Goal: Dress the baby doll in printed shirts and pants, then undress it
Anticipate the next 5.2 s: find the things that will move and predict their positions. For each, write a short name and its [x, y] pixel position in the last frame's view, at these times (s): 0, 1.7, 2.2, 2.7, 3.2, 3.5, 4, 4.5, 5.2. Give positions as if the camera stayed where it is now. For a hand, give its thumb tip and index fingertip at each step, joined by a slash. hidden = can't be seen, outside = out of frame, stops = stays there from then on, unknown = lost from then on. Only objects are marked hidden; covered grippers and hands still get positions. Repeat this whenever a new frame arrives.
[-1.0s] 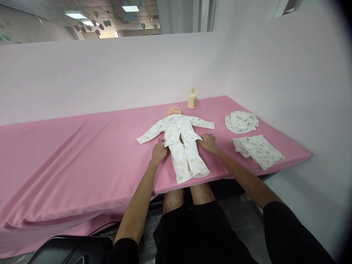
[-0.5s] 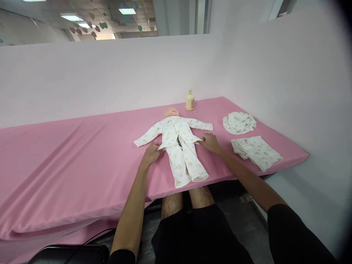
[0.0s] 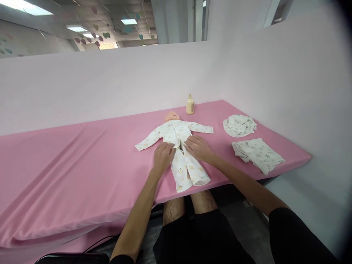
white printed baby shirt: [175, 133] [180, 138] [178, 138] [178, 139] stops
left hand: [174, 148]/[174, 148] [173, 132]/[175, 132] [170, 123]/[173, 125] [170, 124]/[173, 125] [168, 122]/[170, 123] [168, 124]/[170, 124] [167, 125]/[170, 125] [173, 130]/[171, 130] [171, 128]/[172, 131]
right hand: [186, 145]/[187, 147] [173, 124]/[173, 124] [174, 122]/[176, 123] [175, 123]/[178, 124] [176, 122]/[180, 122] [175, 126]/[177, 127] [177, 128]/[176, 128] [175, 126]/[178, 128] [179, 128]/[180, 128]

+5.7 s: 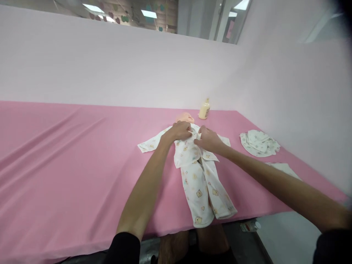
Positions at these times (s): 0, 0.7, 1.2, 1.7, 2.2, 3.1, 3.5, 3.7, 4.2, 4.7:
white printed baby shirt: [190, 149] [190, 148] [193, 147] [191, 148] [170, 140] [166, 145] [166, 145] [166, 146] stops
baby doll with white body: [193, 151] [193, 151] [193, 151] [193, 151] [193, 151] [192, 142] [191, 141] [192, 141] [196, 139] [196, 141]
left hand: [189, 136]/[189, 136] [190, 138]/[191, 140] [197, 139]/[197, 142] [200, 140]/[197, 144] [157, 135]/[155, 134] [160, 130]/[161, 133] [158, 128]/[158, 129] [157, 133]/[155, 134] [156, 138]/[155, 138] [155, 135]/[154, 135]
right hand: [197, 141]/[200, 135] [199, 140]/[195, 137] [204, 140]/[204, 143] [203, 139]/[202, 141] [231, 130]/[232, 133] [173, 137]/[172, 134] [172, 138]/[167, 131] [175, 135]/[171, 130] [178, 130]/[174, 124] [164, 138]/[162, 135]

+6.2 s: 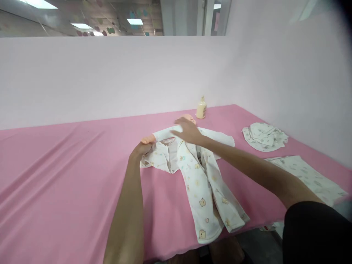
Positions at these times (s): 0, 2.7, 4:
white printed baby shirt: [166, 156] [217, 145] [225, 146]
left hand: [155, 145]/[155, 146] [212, 133]/[212, 129] [218, 133]/[217, 132]
right hand: [174, 131]/[175, 125] [242, 134]/[239, 134] [245, 132]/[249, 134]

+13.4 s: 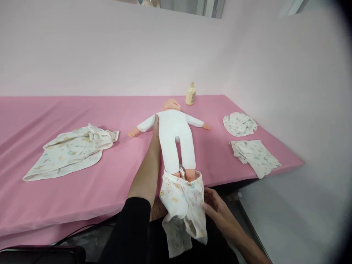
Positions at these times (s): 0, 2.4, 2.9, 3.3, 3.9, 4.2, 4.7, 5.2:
white bear-print baby pants: [183, 205] outside outside outside outside outside outside outside
right hand: [201, 203]/[198, 194] outside outside/[249, 245] outside outside outside/[251, 250] outside [258, 205]/[243, 183]

